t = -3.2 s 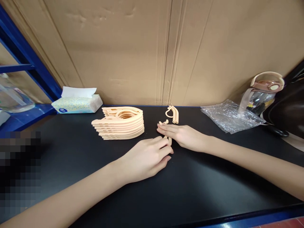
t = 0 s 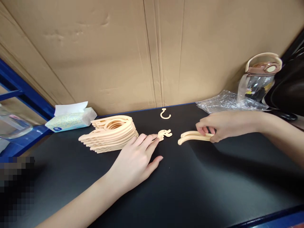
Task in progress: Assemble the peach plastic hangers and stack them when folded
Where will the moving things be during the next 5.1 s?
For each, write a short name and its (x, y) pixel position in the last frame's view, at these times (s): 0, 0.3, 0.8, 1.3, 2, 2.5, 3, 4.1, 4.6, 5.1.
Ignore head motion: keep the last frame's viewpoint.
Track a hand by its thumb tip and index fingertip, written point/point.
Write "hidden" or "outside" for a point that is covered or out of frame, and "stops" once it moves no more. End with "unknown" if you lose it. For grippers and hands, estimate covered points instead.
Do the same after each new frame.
peach plastic hanger hook: (164, 114) (164, 114) (164, 114) (164, 114) (164, 114) (175, 124) (175, 129) (179, 130) (177, 130) (176, 131)
long peach hanger arm: (195, 138) (179, 158) (173, 162) (174, 160) (175, 154) (174, 155) (174, 155) (174, 155) (175, 155) (186, 169)
long peach hanger arm: (195, 133) (180, 151) (174, 156) (175, 154) (174, 149) (172, 150) (172, 150) (172, 150) (169, 150) (168, 150)
left hand: (160, 156)/(161, 141) (168, 167)/(175, 153) (165, 166)/(168, 158) (164, 165)/(173, 154) (163, 159)/(168, 150) (166, 164)/(170, 150) (164, 168)/(170, 156) (162, 171)/(155, 168) (160, 167)/(154, 166) (162, 160)/(156, 162)
right hand: (215, 138)/(209, 139) (199, 161)/(192, 158) (190, 171)/(178, 163) (191, 167)/(179, 159) (174, 130)/(167, 118) (180, 120)/(169, 120) (177, 123)/(175, 126) (177, 128)/(175, 128) (176, 130)/(172, 130) (175, 130)/(172, 131)

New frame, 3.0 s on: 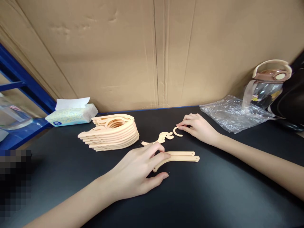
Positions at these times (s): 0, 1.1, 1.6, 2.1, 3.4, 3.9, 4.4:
long peach hanger arm: (176, 159) (176, 159) (176, 159) (188, 176) (143, 175) (139, 155) (149, 151)
left hand: (164, 172)/(172, 160) (162, 175)/(155, 172) (161, 171)/(154, 170) (163, 165)/(156, 166) (159, 141)/(162, 149) (156, 158)/(161, 159) (160, 155)/(166, 148)
right hand: (179, 126)/(177, 128) (180, 131)/(178, 131) (178, 133)/(174, 133) (178, 133)/(174, 134) (176, 138)/(173, 135) (177, 142)/(167, 127) (177, 137)/(168, 124)

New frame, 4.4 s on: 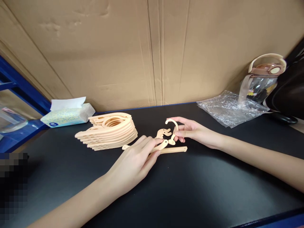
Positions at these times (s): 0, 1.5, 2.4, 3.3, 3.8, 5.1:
left hand: (158, 152)/(164, 144) (161, 154)/(166, 151) (157, 154)/(164, 152) (157, 154)/(164, 151) (159, 152)/(164, 149) (158, 152)/(165, 144)
right hand: (174, 133)/(166, 121) (174, 138)/(167, 130) (172, 139)/(166, 130) (172, 138)/(167, 128) (173, 137)/(170, 124) (173, 136)/(167, 121)

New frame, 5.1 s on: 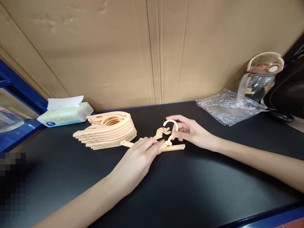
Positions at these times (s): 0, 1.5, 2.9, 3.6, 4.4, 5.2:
peach plastic hanger hook: (174, 129) (154, 128) (156, 129) (159, 134) (160, 135) (163, 135)
long peach hanger arm: (144, 147) (152, 159) (142, 165) (141, 168) (144, 169) (148, 166)
long peach hanger arm: (167, 148) (166, 149) (168, 140) (169, 150) (170, 150) (170, 154)
left hand: (158, 151)/(165, 143) (165, 147)/(157, 156) (159, 144)/(164, 142) (161, 144)/(167, 146) (163, 147)/(166, 152) (165, 151)/(164, 158)
right hand: (172, 134)/(166, 120) (169, 149)/(166, 151) (174, 143)/(174, 148) (169, 154)/(173, 148) (169, 153)/(176, 148) (170, 158)/(176, 151)

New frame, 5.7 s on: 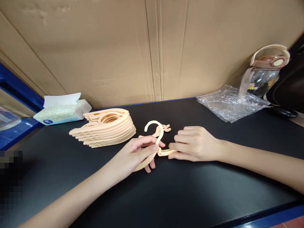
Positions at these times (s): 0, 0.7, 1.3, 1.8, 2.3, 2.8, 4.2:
peach plastic hanger hook: (159, 129) (161, 133) (163, 132) (163, 131) (164, 133) (165, 136) (174, 134)
long peach hanger arm: (144, 163) (143, 165) (145, 162) (144, 161) (135, 162) (135, 161) (179, 152)
long peach hanger arm: (169, 151) (169, 150) (170, 153) (171, 152) (174, 150) (174, 146) (169, 126)
left hand: (163, 145)/(165, 150) (164, 149)/(166, 152) (165, 150)/(167, 153) (166, 149)/(167, 152) (166, 152)/(166, 158) (166, 159)/(158, 165) (163, 164)/(168, 159)
right hand: (170, 156)/(174, 149) (169, 154)/(175, 147) (170, 157)/(177, 150) (170, 156)/(177, 150) (169, 157)/(173, 149) (170, 155)/(173, 147) (186, 130)/(177, 133)

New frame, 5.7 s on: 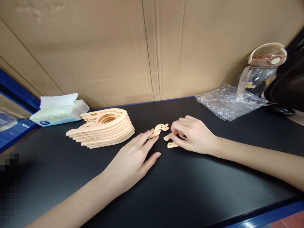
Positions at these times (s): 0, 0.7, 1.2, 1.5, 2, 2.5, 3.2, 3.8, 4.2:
peach plastic hanger hook: (181, 136) hidden hidden hidden (183, 124) (183, 123) (176, 126) (175, 127) (180, 128)
long peach hanger arm: (173, 135) (177, 131) (184, 125) (180, 126) (185, 119) (186, 116) (178, 120) (177, 120) (180, 119)
small notched peach hanger end piece: (155, 132) (158, 137) (157, 142) (157, 144) (157, 161) (156, 167) (156, 164) (155, 165) (153, 160)
left hand: (158, 153)/(158, 136) (152, 144)/(157, 137) (149, 145)/(160, 142) (150, 147)/(160, 146) (150, 151)/(158, 155) (169, 172)/(153, 165) (165, 164)/(156, 169) (165, 163)/(156, 168) (161, 159)/(154, 163)
right hand: (171, 134)/(177, 137) (167, 145)/(174, 143) (167, 146)/(174, 143) (168, 146)/(177, 143) (168, 145)/(177, 142) (168, 144)/(176, 141) (172, 147)/(174, 149) (170, 151)/(173, 149) (171, 147)/(174, 150)

